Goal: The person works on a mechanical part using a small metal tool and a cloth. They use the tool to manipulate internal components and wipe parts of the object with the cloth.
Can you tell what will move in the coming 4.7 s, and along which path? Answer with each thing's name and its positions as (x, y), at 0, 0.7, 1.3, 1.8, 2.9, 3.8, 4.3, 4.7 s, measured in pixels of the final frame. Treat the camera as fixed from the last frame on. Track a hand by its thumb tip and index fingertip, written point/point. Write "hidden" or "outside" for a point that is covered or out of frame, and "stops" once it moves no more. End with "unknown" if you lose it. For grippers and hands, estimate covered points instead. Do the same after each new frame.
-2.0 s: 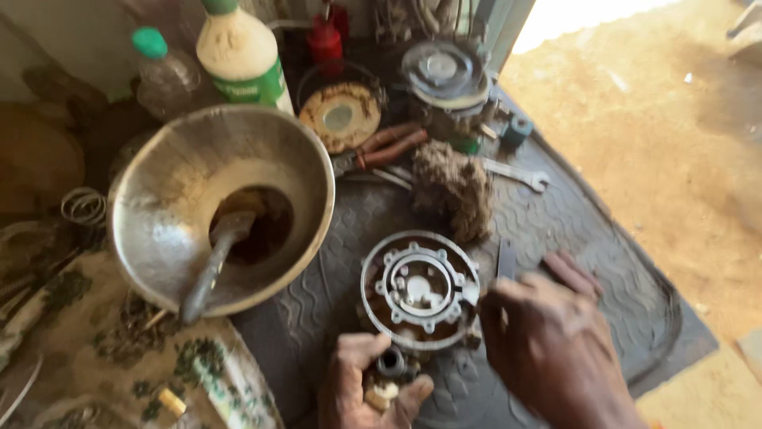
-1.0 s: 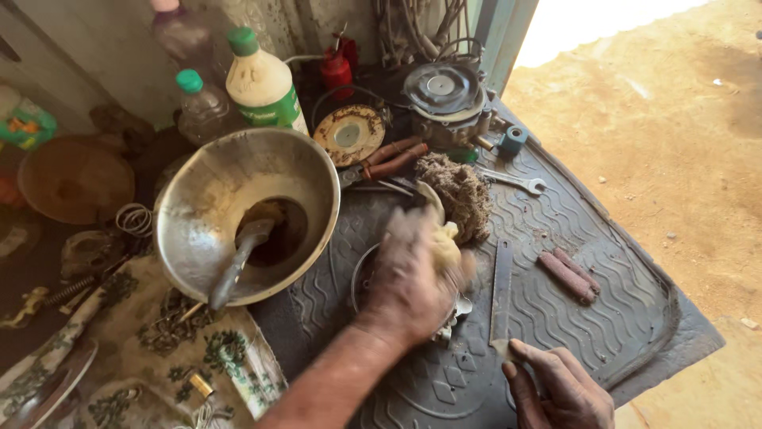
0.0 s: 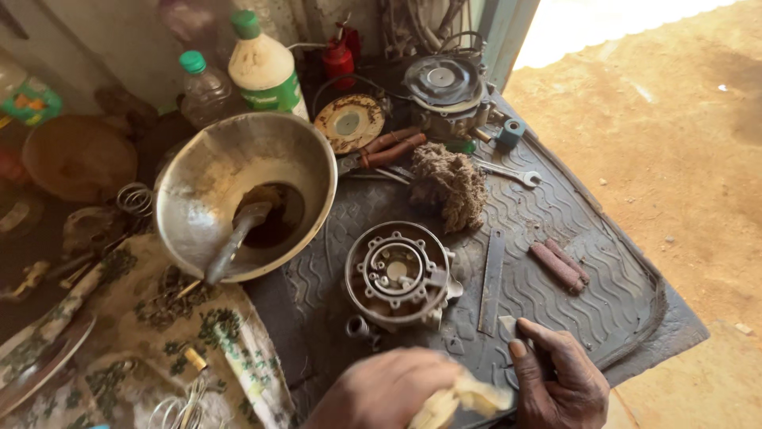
round metal mechanical housing: (398, 274) (398, 274) (398, 274) (401, 278) (448, 276) (437, 265) (439, 262) (439, 272)
pale yellow cloth: (458, 399) outside outside (361, 347) (371, 310) (374, 298) (371, 293) (372, 325)
small flat metal scraper blade: (511, 328) (540, 338) (568, 347) (485, 322) hidden (424, 246) (422, 260) (486, 248)
left hand: (437, 387)/(443, 368) outside (398, 401)/(368, 333) (395, 340)/(339, 278) (399, 317)/(389, 273) (400, 302)/(388, 262) (399, 300)/(386, 261) (404, 320)/(375, 306)
right hand: (515, 341)/(526, 323) (679, 376)/(693, 360) (583, 367)/(589, 340) (483, 338)/(490, 306) (506, 256)/(507, 259) (432, 251)/(428, 237) (431, 273)/(416, 256) (495, 259)/(494, 245)

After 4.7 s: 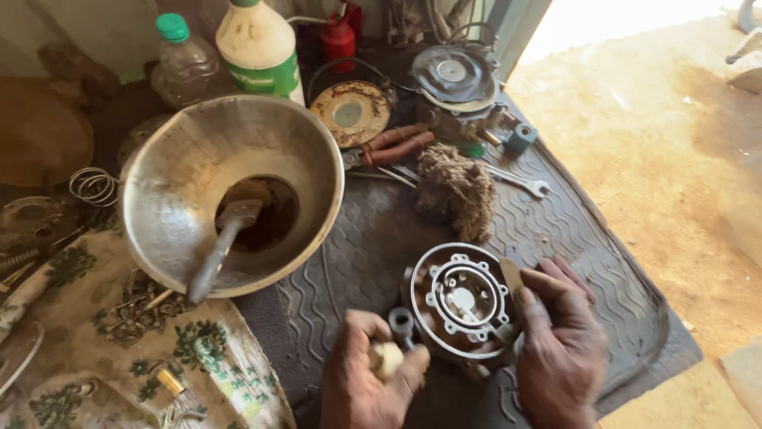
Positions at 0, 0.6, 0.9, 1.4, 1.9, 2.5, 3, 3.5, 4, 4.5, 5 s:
round metal mechanical housing: (462, 303) (443, 294) (448, 288) (461, 306) (461, 313) (431, 314) (430, 311) (433, 315) (431, 310) (431, 313) (434, 316)
pale yellow cloth: (386, 360) (373, 355) (380, 336) (396, 359) (412, 370) (397, 387) (398, 381) (399, 388) stops
small flat metal scraper blade: (513, 280) (501, 223) (528, 306) (525, 306) (531, 331) (497, 304) (496, 310) (500, 319) (499, 333) (498, 318) (503, 325)
left hand: (423, 355)/(389, 337) (407, 353)/(395, 330) (416, 252)/(391, 251) (418, 272)/(409, 278) (409, 282)/(414, 285) (378, 303)/(395, 302) (383, 308)/(384, 305) (382, 314)/(372, 300) (378, 302)/(385, 314) (384, 312)/(381, 318) (385, 307)/(390, 320)
right hand: (524, 293)/(522, 276) (520, 237)/(510, 227) (535, 323)/(533, 298) (539, 315)/(539, 296) (547, 339)/(536, 316) (506, 304)/(504, 298) (500, 312)/(503, 312) (508, 321)/(510, 319) (507, 323)/(508, 320) (509, 331)/(513, 333) (511, 327)/(515, 325)

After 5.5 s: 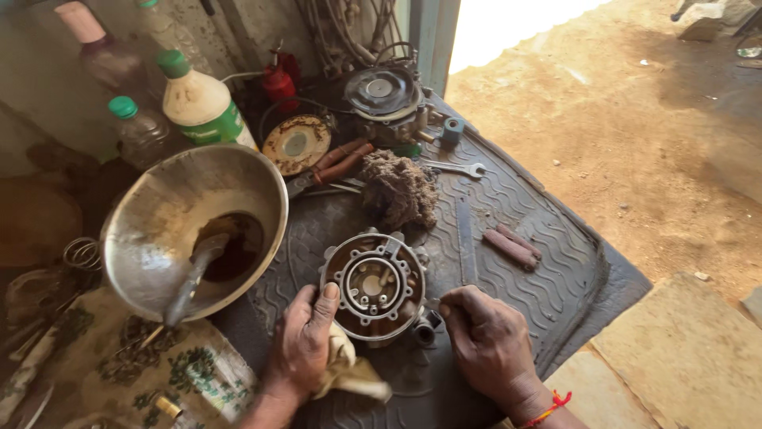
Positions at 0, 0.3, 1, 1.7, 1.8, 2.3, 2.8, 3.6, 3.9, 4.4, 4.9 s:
round metal mechanical housing: (374, 287) (368, 284) (370, 257) (359, 252) (360, 249) (361, 248) (359, 246) (368, 248) (367, 249) (365, 244) (364, 251)
pale yellow cloth: (345, 366) (308, 342) (326, 334) (322, 330) (326, 327) (326, 326) (320, 322) (323, 327) (321, 328) (319, 324) (320, 333)
small flat metal scraper blade: (435, 305) (439, 296) (447, 222) (417, 253) (415, 254) (406, 262) (407, 252) (409, 285) (404, 284) (415, 268) (398, 290)
left hand: (330, 284)/(335, 308) (349, 257)/(313, 268) (320, 249)/(333, 276) (317, 254)/(318, 268) (318, 255)/(316, 267) (321, 254)/(319, 265) (319, 255)/(324, 267) (322, 262)/(325, 265) (322, 262)/(322, 265) (325, 267)/(323, 271) (326, 268)/(323, 275)
right hand: (440, 300)/(443, 295) (450, 298)/(451, 296) (463, 227)/(456, 230) (423, 261)/(422, 250) (421, 264)/(424, 256) (410, 264)/(411, 254) (419, 270)/(418, 260) (416, 285)/(416, 270) (416, 288)/(414, 275) (416, 283)/(414, 271) (407, 298)/(407, 283)

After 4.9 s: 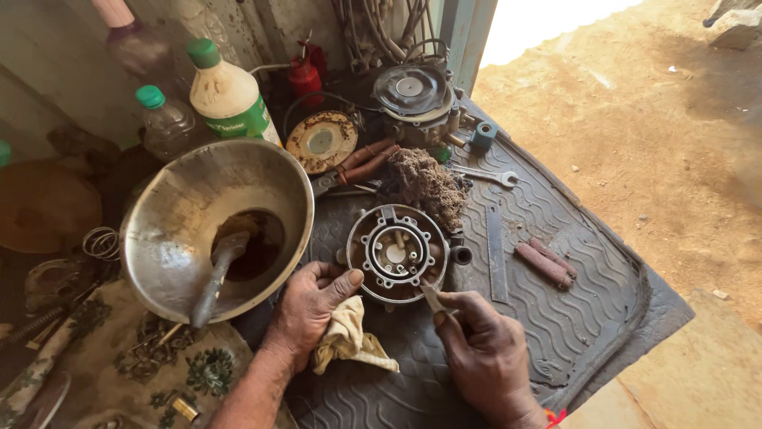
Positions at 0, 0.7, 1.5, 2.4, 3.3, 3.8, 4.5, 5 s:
round metal mechanical housing: (396, 254) (403, 263) (423, 269) (417, 269) (422, 267) stops
pale yellow cloth: (348, 337) (348, 338) (376, 358) (370, 361) (374, 360) stops
small flat metal scraper blade: (433, 299) (460, 252) (471, 264) (468, 282) (481, 284) (471, 291) (464, 304) (470, 289)
left hand: (358, 271)/(351, 276) (359, 247)/(355, 279) (386, 276)/(386, 286) (382, 277)/(383, 281) (391, 279)/(390, 284) (389, 281)/(384, 290) (387, 276)/(382, 280) (387, 277)/(388, 282)
right hand: (443, 308)/(444, 292) (473, 258)/(468, 247) (487, 264)/(486, 265) (480, 278)/(484, 285) (489, 295)/(489, 300) (478, 298)/(480, 300) (470, 305)/(468, 306) (479, 292)/(479, 290)

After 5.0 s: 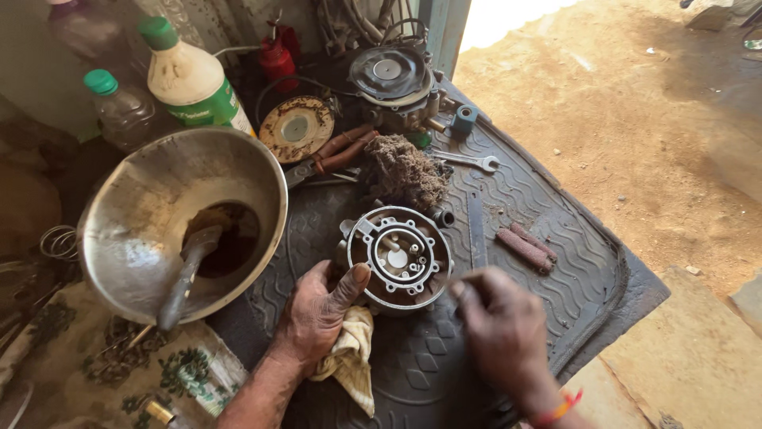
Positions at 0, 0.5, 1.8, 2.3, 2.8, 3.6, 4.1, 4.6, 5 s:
round metal mechanical housing: (398, 259) (394, 258) (418, 270) (396, 266) (398, 262) stops
pale yellow cloth: (350, 353) (346, 353) (381, 356) (373, 369) (378, 372) (386, 376) stops
small flat metal scraper blade: (446, 281) (456, 256) (483, 264) (460, 252) (456, 266) (443, 301) (447, 300) (437, 307) (430, 306)
left hand: (360, 273)/(365, 276) (359, 279)/(358, 282) (382, 274)/(402, 291) (361, 288)/(380, 293) (380, 303)/(386, 300) (388, 301)/(386, 287) stops
right hand: (456, 284)/(456, 282) (459, 265)/(460, 269) (492, 272)/(486, 270) (470, 251)/(469, 253) (457, 267)/(468, 271) (460, 293)/(459, 292) (455, 302)/(450, 300) (444, 311)/(441, 310) (443, 311)/(441, 313)

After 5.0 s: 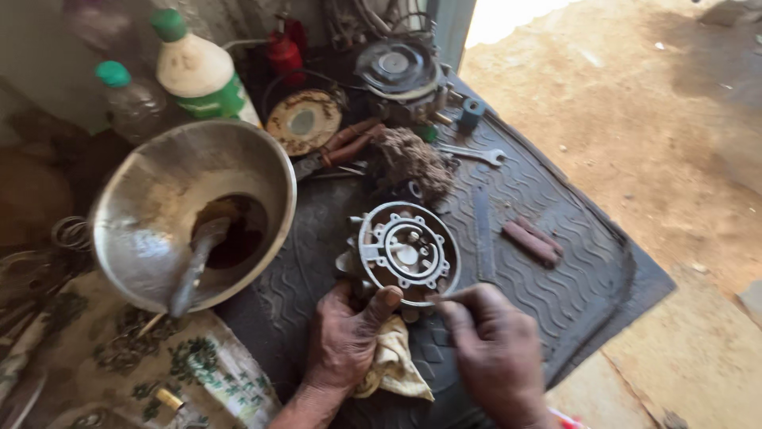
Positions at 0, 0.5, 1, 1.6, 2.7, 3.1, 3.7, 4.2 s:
round metal mechanical housing: (407, 255) (407, 258) (404, 254) (411, 264) (402, 269) (388, 256) (401, 261) (403, 261)
pale yellow cloth: (392, 362) (392, 365) (390, 360) (382, 377) (394, 376) (374, 360) (389, 364) (391, 364)
small flat metal scraper blade: (433, 298) (464, 273) (461, 267) (489, 289) (465, 234) (452, 249) (454, 265) (449, 285)
left hand: (391, 296)/(390, 283) (392, 297)/(389, 282) (392, 294)/(394, 285) (371, 306)/(378, 315) (387, 311)/(385, 286) (361, 284)/(379, 269) (384, 303)/(389, 295) (384, 298)/(391, 284)
right hand: (446, 302)/(444, 304) (469, 268)/(480, 278) (466, 273)/(471, 282) (499, 274)/(486, 274) (481, 225)/(468, 234) (462, 251)/(461, 258) (463, 271)/(467, 274) (456, 286)/(463, 292)

